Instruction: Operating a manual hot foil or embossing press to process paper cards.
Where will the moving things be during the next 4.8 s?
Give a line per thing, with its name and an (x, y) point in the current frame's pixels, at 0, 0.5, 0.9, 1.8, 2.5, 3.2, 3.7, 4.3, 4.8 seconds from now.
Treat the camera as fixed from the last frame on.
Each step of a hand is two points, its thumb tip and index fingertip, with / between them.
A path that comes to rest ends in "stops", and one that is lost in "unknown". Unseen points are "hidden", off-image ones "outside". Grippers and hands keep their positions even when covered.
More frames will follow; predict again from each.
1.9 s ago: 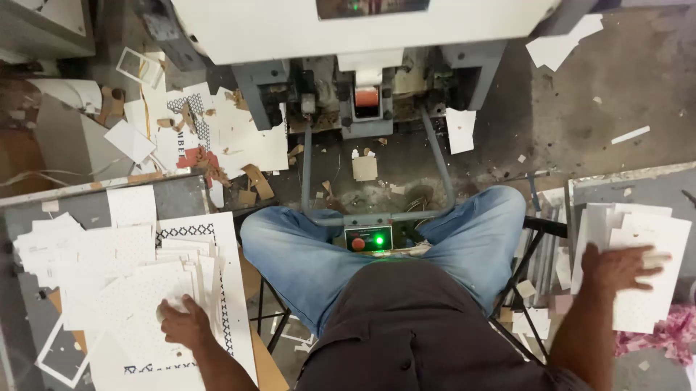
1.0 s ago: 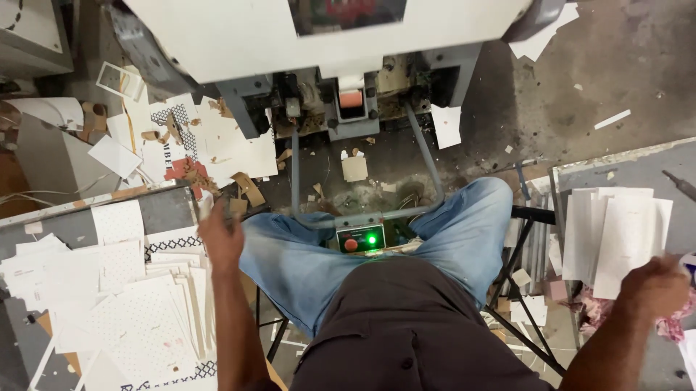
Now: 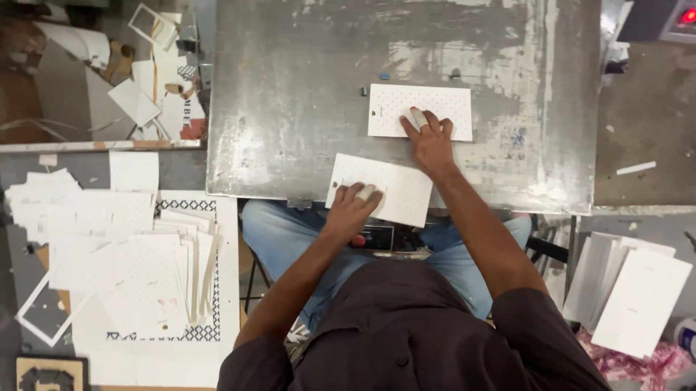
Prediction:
white dotted paper card: (380, 190) (263, 198) (122, 280) (144, 288) (144, 288) (144, 288) (144, 288) hidden hidden
white dotted paper card: (420, 112) (410, 108) (410, 95) hidden hidden (408, 110) (357, 199) (169, 223) (143, 283)
white dotted paper card: (642, 303) (642, 303) (642, 303) (642, 303) (629, 288) (485, 112) (408, 110) (409, 112) (421, 9)
left hand: (364, 209)/(378, 192) (248, 216)/(267, 195) (152, 290)/(142, 282) (185, 254)/(161, 250) (237, 191)/(219, 175) (418, 155)/(407, 119) (345, 216)/(358, 198) (156, 256)/(156, 238) (185, 281)/(157, 283)
right hand: (419, 138)/(403, 118) (399, 140)/(397, 113) (388, 111)/(402, 81) (594, 295)/(614, 300) (633, 300)/(618, 314) (493, 137)/(484, 125) (421, 136)/(404, 121) (398, 128)/(407, 102) (490, 78)/(493, 58)

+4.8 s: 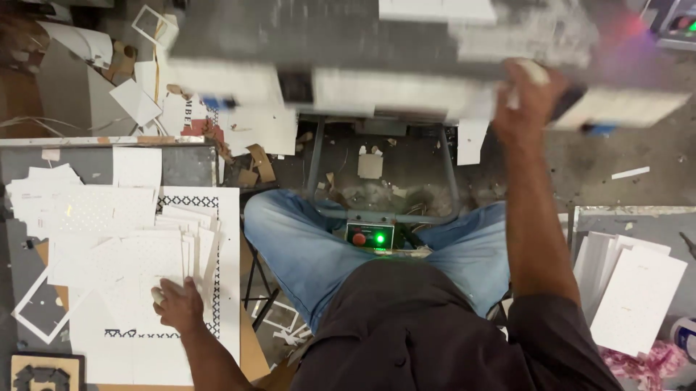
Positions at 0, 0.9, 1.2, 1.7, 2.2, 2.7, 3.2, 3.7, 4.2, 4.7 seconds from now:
white dotted paper card: (437, 9) (437, 9) (437, 9) (437, 9) (407, 172) (338, 198) (144, 249) (153, 278) stops
white dotted paper card: (637, 301) (651, 301) (648, 290) (636, 122) (438, 116) (424, 108) (424, 104) hidden hidden hidden
left hand: (190, 280)/(162, 282) (218, 226)/(196, 216) (253, 195)/(241, 178) (441, 94)/(452, 63) (402, 217)/(401, 182) (316, 212)/(336, 194) (152, 280)/(147, 263) (190, 275)/(163, 276) (199, 253)/(174, 248) (222, 226)/(203, 214)
right hand: (504, 83)/(508, 63) (610, 311)/(606, 323) (670, 311)/(645, 328) (628, 175)/(631, 162) (445, 145)/(430, 129) (427, 142)/(419, 119) (411, 122)/(422, 96) (556, 124)/(572, 107) (606, 300)/(622, 308) (611, 308)/(609, 319)

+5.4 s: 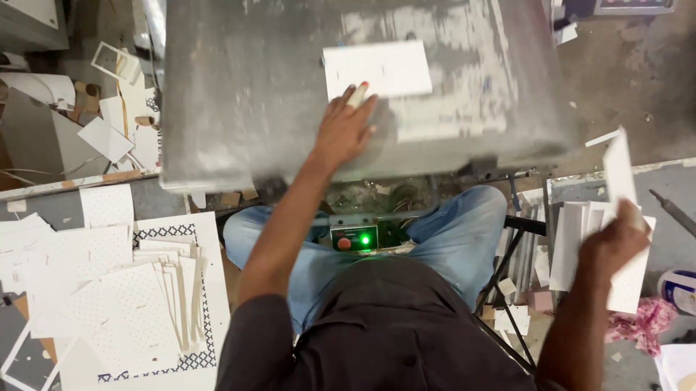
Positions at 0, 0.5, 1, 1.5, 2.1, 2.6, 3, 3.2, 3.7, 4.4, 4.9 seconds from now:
white dotted paper card: (377, 71) (361, 173) (269, 209) (109, 291) (134, 311) (134, 319) (134, 319) (134, 319) (134, 319) (134, 319) hidden
white dotted paper card: (621, 179) (395, 117) (368, 110) (367, 87) hidden hidden hidden hidden (369, 108) (304, 210) (142, 245)
white dotted paper card: (629, 277) (629, 277) (629, 277) (629, 277) (629, 277) (629, 277) (617, 259) (620, 261) (569, 159) (364, 114) (364, 115)
left hand: (371, 125)/(374, 97) (369, 215)/(361, 181) (259, 232)/(271, 210) (129, 322)/(120, 309) (173, 297)/(146, 306) (197, 258)/(173, 253) (222, 217)/(203, 202) (260, 185)/(250, 166) (383, 150)/(376, 116) (303, 226)/(318, 208) (139, 285)/(142, 264)
right hand: (626, 209)/(616, 204) (419, 143)/(398, 129) (396, 136)/(376, 122) (378, 120)/(376, 84) (528, 166)/(551, 149) (580, 263)/(597, 271) (588, 266)/(595, 274) (600, 271)/(602, 276) (583, 201)/(577, 189) (386, 139)/(369, 124) (366, 137)/(371, 104)

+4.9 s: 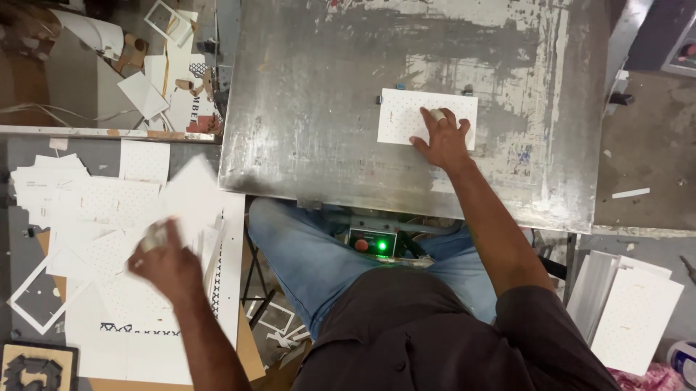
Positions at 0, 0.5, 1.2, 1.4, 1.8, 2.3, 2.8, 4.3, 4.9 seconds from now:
white dotted paper card: (185, 206) (142, 273) (166, 275) (166, 275) (166, 275) (166, 275) (166, 275) hidden hidden
white dotted paper card: (427, 119) hidden hidden hidden hidden (448, 95) (392, 192) (143, 274) (147, 280)
white dotted paper card: (637, 320) (637, 320) (642, 311) (642, 311) (636, 304) (625, 148) (436, 126) hidden hidden
left hand: (168, 245)/(174, 225) (186, 274)/(158, 272) (231, 214)/(214, 203) (241, 207)/(227, 193) (285, 181)/(279, 164) (436, 141)/(439, 105) (372, 210)/(387, 197) (181, 266)/(154, 268) (220, 226)/(199, 216)
right hand: (413, 141)/(424, 110) (508, 88)/(524, 64) (595, 306)/(624, 314) (587, 299)/(628, 312) (654, 313)/(647, 328) (622, 184)/(629, 170) (437, 154)/(425, 136) (590, 255)/(636, 257) (591, 311)/(612, 321)

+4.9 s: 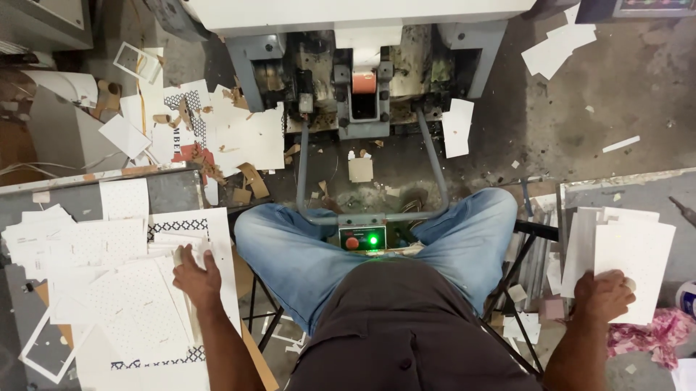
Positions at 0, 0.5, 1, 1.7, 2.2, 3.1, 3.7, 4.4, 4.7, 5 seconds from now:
white dotted paper card: hidden hidden (385, 102) (315, 210) (153, 255) (140, 322) stops
white dotted paper card: (634, 273) (668, 247) (511, 112) (383, 115) (378, 119) hidden hidden (381, 54) (380, 137) (352, 202)
white dotted paper card: hidden (623, 276) (623, 276) (623, 276) (623, 276) (623, 276) (628, 276) (591, 148) (439, 124) (389, 126)
left hand: (209, 253)/(187, 246) (287, 175)/(285, 156) (398, 145)/(388, 109) (301, 228)/(314, 210) (146, 293)/(141, 276) (185, 289)/(161, 288) (209, 254)/(188, 244) (387, 121)/(393, 96) (391, 182)/(380, 147) (338, 223)/(348, 204)
right hand: (589, 274)/(611, 280) (668, 279)/(657, 278) (522, 147)/(514, 129) (399, 140)/(381, 126) (373, 138)/(377, 106) (581, 277)/(616, 281) (588, 280)/(597, 290) (593, 193)/(587, 175) (454, 150)/(443, 134) (404, 150)/(388, 136)

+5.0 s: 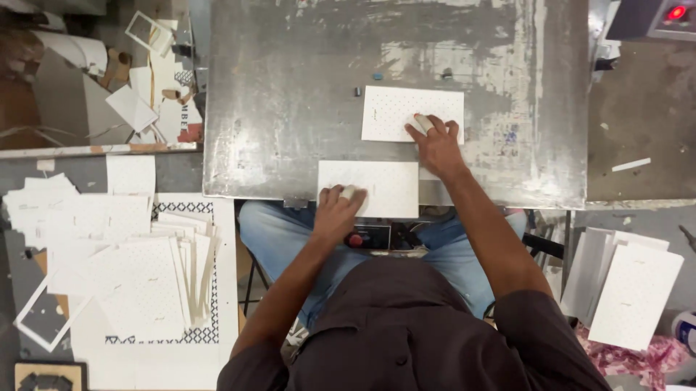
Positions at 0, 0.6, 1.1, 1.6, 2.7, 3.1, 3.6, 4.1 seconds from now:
white dotted paper card: (369, 189) (225, 207) (148, 287) stops
white dotted paper card: (413, 115) (407, 106) (407, 47) hidden hidden (408, 79) (377, 180) (242, 193)
white dotted paper card: (633, 295) (633, 295) (633, 295) (633, 295) (639, 278) (655, 188) (435, 125) (399, 105)
left hand: (350, 210)/(363, 191) (200, 238)/(207, 216) (188, 285)/(161, 284) (189, 271)/(163, 270) (247, 189)/(232, 169) (402, 131)/(405, 97) (361, 200)/(373, 185) (216, 223)/(226, 204)
right hand: (424, 141)/(409, 126) (412, 134)/(401, 111) (458, 89)/(463, 67) (585, 259)/(645, 273) (614, 297)/(627, 301) (638, 225)/(632, 215) (441, 149)/(428, 132) (415, 129)/(399, 114)

